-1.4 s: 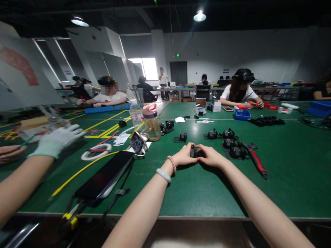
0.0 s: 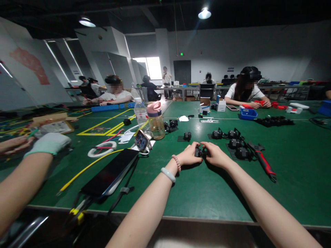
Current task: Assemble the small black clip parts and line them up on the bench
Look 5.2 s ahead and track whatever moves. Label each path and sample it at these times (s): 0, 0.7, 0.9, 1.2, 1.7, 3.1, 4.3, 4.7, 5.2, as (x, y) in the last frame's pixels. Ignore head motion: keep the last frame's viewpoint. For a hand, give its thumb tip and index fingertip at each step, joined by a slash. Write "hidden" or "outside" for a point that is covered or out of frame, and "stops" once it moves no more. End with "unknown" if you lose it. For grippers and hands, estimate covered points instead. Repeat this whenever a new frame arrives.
right hand: (209, 156)/(200, 144) (203, 158)/(199, 143) (203, 157)/(200, 144) (203, 157)/(201, 146) (203, 157)/(201, 149) (203, 151)/(200, 149) (204, 159)/(201, 148) stops

